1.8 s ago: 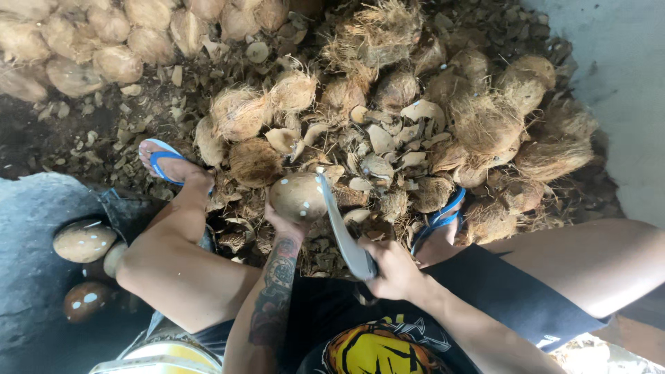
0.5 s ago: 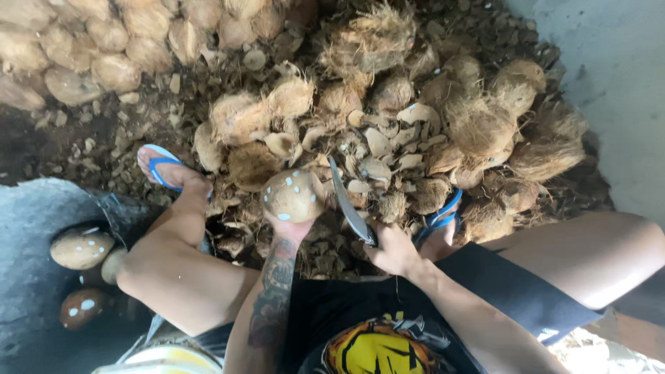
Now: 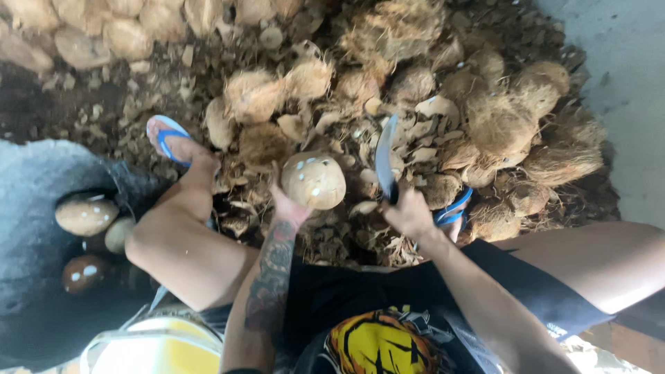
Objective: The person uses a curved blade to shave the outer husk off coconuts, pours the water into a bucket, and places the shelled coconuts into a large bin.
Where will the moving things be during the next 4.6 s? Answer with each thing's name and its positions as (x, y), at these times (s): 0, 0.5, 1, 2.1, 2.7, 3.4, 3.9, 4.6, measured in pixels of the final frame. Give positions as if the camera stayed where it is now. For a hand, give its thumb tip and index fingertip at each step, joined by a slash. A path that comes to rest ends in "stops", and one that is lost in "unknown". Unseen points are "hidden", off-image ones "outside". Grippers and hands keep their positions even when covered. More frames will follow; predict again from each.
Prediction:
curved blade: (386, 166) (373, 119) hidden hidden hidden (374, 128) stops
smooth shelled coconut with white spots: (314, 181) (303, 186) (135, 153) (107, 202) (128, 202) (113, 200) stops
handful of husk scraps: hidden hidden hidden hidden hidden hidden (319, 171) (268, 147)
left hand: (281, 170)/(308, 163) (271, 174)/(297, 162) (90, 167)/(120, 123) (69, 258)/(117, 239) (73, 264)/(115, 243) (160, 108)/(174, 102) (290, 155)/(297, 173) (226, 114)/(261, 125)
right hand: (375, 211)/(386, 202) (381, 150)/(388, 140) (170, 171)/(132, 107) (130, 222)/(113, 180) (142, 203)/(134, 174) (321, 91)/(318, 88) (324, 151)/(332, 144) (256, 137)/(278, 131)

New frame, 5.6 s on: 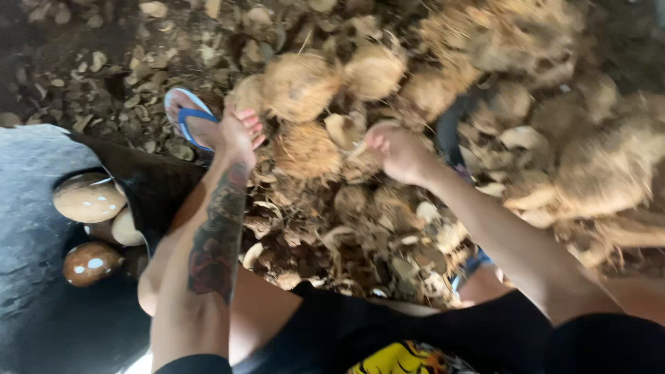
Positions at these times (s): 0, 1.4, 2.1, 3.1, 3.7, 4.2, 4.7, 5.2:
curved blade: (449, 135) (449, 135) (449, 135) (449, 135) (449, 135) (449, 135) (438, 140) (426, 151)
hairy brown coconut: (396, 208) (396, 208) (396, 208) (396, 208) (396, 208) (401, 217) (400, 208) (364, 210)
handful of husk scraps: hidden (402, 260) (390, 257) (255, 17) hidden hidden hidden hidden
left hand: (231, 105)/(258, 113) (379, 228)/(356, 225) (384, 236)/(380, 244) outside (273, 96)/(277, 94) (395, 242)/(389, 181) (410, 220)/(394, 177) (337, 178)/(348, 174)
right hand: (372, 146)/(368, 155) (453, 246)/(445, 239) (415, 246)/(403, 256) outside (374, 202)/(372, 183) (434, 247)/(420, 236) (441, 193)/(445, 174) (412, 184)/(430, 172)

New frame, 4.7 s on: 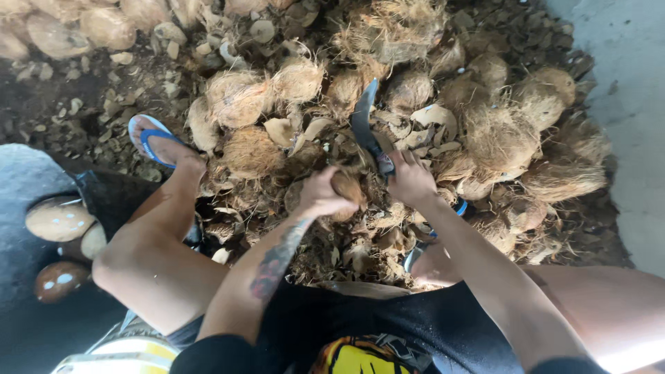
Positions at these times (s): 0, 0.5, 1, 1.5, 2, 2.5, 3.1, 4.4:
curved blade: (364, 127) (359, 137) (486, 197) (380, 227) (387, 227) (416, 242) (379, 179) hidden
hairy brown coconut: (341, 192) (302, 194) (310, 193) (306, 188) (309, 186) (304, 187) (298, 185) (319, 233)
left hand: (359, 207)/(343, 172) (280, 172)/(294, 170) (278, 175)/(292, 172) (270, 174)/(279, 172) (269, 180)/(275, 176) (266, 182)/(275, 177) (272, 173)/(288, 168) (331, 212)/(346, 185)
right hand: (388, 181)/(390, 163) (361, 176)/(380, 165) (394, 259)/(403, 259) (357, 290)/(361, 297) (366, 288)/(369, 300) (370, 289)/(376, 296) (382, 224)/(393, 217) (418, 106)/(380, 143)

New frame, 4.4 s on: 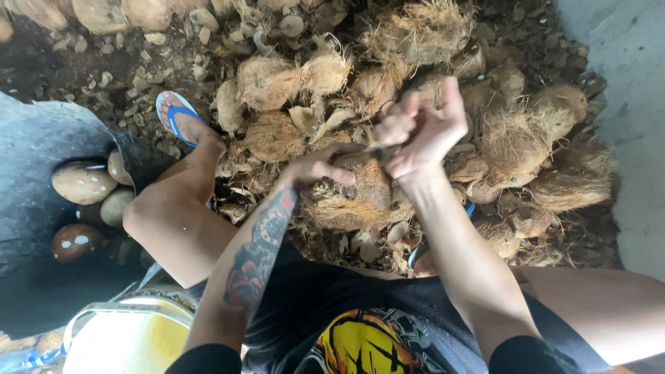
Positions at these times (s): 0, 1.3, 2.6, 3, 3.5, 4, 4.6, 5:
hairy brown coconut: (350, 194) (348, 194) (346, 186) (344, 197) (354, 178) (309, 162) (306, 168) (307, 177)
left hand: (352, 189)/(366, 167) (348, 158)/(362, 151) (331, 156)/(338, 147) (362, 155)/(353, 166) (347, 189)/(375, 150) (285, 145)/(299, 147) (281, 156)/(302, 153) (267, 148)/(276, 148)
right hand: (454, 83)/(415, 116) (437, 60)/(408, 132) (412, 99)/(414, 112) (360, 143)/(349, 172) (480, 73)/(433, 104) (597, 40)/(604, 31) (404, 39)/(410, 36) (416, 169)/(423, 156)

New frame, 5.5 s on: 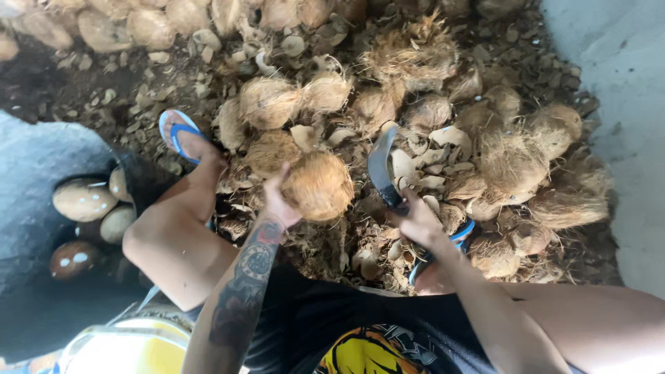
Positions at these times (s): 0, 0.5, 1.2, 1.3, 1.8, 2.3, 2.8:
curved blade: (381, 171) (520, 328) (373, 232) (376, 227) (373, 221) (355, 227) (352, 222)
left hand: (284, 157)/(311, 159) (296, 175)/(311, 174) (298, 173)/(315, 177) (299, 173)/(316, 177) (291, 166)/(312, 173) (297, 178)/(313, 184) (294, 178)/(314, 182)
right hand: (383, 214)/(391, 202) (394, 298)/(386, 286) (366, 261)/(369, 263) (372, 266)/(379, 278) (373, 264)/(382, 276) (365, 280)/(371, 287) (366, 274)/(369, 282)

